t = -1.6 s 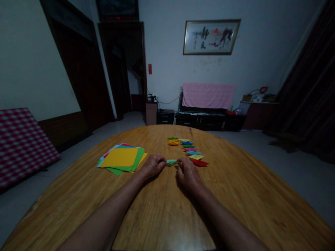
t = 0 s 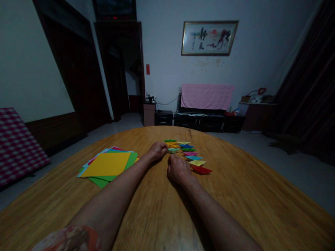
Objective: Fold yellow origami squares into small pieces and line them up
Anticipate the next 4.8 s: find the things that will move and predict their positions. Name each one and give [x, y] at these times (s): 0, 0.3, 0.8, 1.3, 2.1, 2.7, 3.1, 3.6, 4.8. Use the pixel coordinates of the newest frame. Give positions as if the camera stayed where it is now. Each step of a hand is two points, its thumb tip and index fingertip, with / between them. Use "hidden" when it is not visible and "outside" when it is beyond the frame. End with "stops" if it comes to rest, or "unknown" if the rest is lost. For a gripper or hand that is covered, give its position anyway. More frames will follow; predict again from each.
yellow origami sheet: [107, 164] [107, 164] [107, 164] [107, 164] [107, 164] [107, 164] [107, 164] [107, 164] [101, 162]
left hand: [166, 150]/[168, 151] [166, 150]/[168, 151] [166, 150]/[168, 151] [166, 150]/[168, 146] [165, 150]/[166, 149] [164, 151]/[166, 151] [165, 150]/[166, 149] [140, 156]/[142, 154] [115, 161]/[115, 163]
right hand: [172, 164]/[170, 162] [172, 164]/[170, 162] [172, 164]/[170, 162] [172, 164]/[170, 162] [172, 164]/[170, 162] [172, 164]/[171, 160] [172, 164]/[171, 160] [171, 164]/[169, 164] [175, 171]/[170, 169]

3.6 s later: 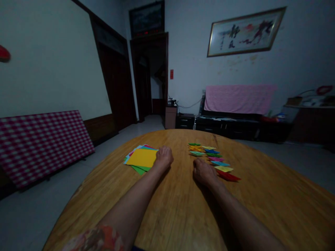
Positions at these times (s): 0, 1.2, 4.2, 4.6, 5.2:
yellow origami sheet: [142, 158] [138, 156] [164, 157] [185, 170] [189, 165]
left hand: [168, 155]/[169, 154] [148, 156]/[148, 158] [166, 165]/[165, 165] [184, 179]/[181, 176] [180, 165]/[176, 167]
right hand: [197, 166]/[194, 166] [200, 173]/[195, 170] [200, 173]/[196, 165] [197, 178]/[190, 176] [201, 172]/[197, 173]

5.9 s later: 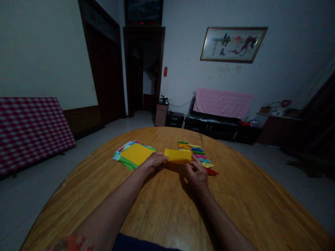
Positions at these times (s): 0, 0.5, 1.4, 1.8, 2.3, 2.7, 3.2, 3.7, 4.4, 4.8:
yellow origami sheet: [177, 156] [178, 151] [183, 151] [179, 155] [178, 157] [179, 158] [179, 159] [179, 158] [179, 159] [177, 163]
left hand: [169, 159]/[166, 160] [169, 152]/[166, 154] [172, 156]/[170, 156] [172, 154]/[169, 154] [172, 153]/[168, 145] [173, 153]/[168, 153] [172, 153]/[166, 156] [172, 153]/[166, 157] [172, 153]/[166, 157] [170, 156]/[166, 160]
right hand: [187, 164]/[183, 163] [187, 162]/[185, 161] [190, 159]/[187, 160] [186, 161]/[185, 157] [188, 159]/[191, 151] [188, 159]/[186, 159] [188, 159]/[186, 162] [188, 159]/[187, 162] [188, 160]/[186, 163] [187, 162]/[185, 167]

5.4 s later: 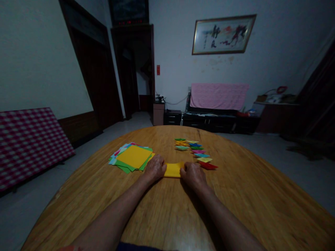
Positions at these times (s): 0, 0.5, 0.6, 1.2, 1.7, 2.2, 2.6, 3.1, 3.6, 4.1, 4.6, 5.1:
left hand: [163, 164]/[163, 165] [164, 164]/[163, 165] [164, 164]/[164, 165] [165, 164]/[165, 160] [171, 166]/[169, 165] [171, 171]/[169, 161] [165, 173]/[167, 163] [159, 172]/[168, 165] [170, 170]/[170, 162] [170, 170]/[170, 162] [170, 170]/[171, 162] [169, 167]/[166, 153]
right hand: [183, 169]/[184, 170] [181, 169]/[179, 171] [180, 168]/[179, 171] [180, 170]/[178, 168] [180, 172]/[179, 169] [181, 172]/[178, 168] [181, 172]/[178, 168] [181, 172]/[178, 168] [175, 172]/[178, 169] [183, 174]/[178, 171] [183, 172]/[179, 163] [181, 170]/[177, 167]

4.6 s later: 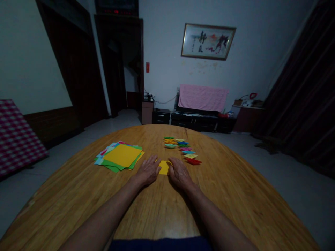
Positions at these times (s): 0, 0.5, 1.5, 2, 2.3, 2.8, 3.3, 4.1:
left hand: [160, 167]/[160, 160] [159, 164]/[155, 151] [158, 159]/[153, 148] [155, 164]/[159, 162] [157, 170]/[160, 168] [158, 166]/[157, 169] [159, 167]/[156, 165] [159, 166]/[156, 160]

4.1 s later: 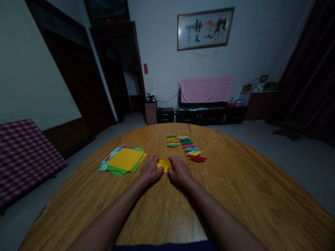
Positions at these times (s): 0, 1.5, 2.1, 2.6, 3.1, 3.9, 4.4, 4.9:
yellow origami sheet: [164, 165] [167, 159] [166, 159] [169, 157] [170, 156] [169, 156] [166, 159] [165, 160]
left hand: [162, 167]/[159, 161] [164, 162]/[163, 165] [161, 158]/[156, 166] [159, 155]/[159, 160] [164, 161]/[162, 164] [164, 160]/[160, 158] [161, 157]/[162, 158] [160, 157]/[159, 162]
right hand: [170, 168]/[168, 160] [169, 158]/[168, 161] [170, 157]/[168, 163] [171, 156]/[169, 158] [172, 155]/[170, 157] [171, 155]/[169, 156] [169, 157]/[167, 158] [168, 158]/[166, 160]

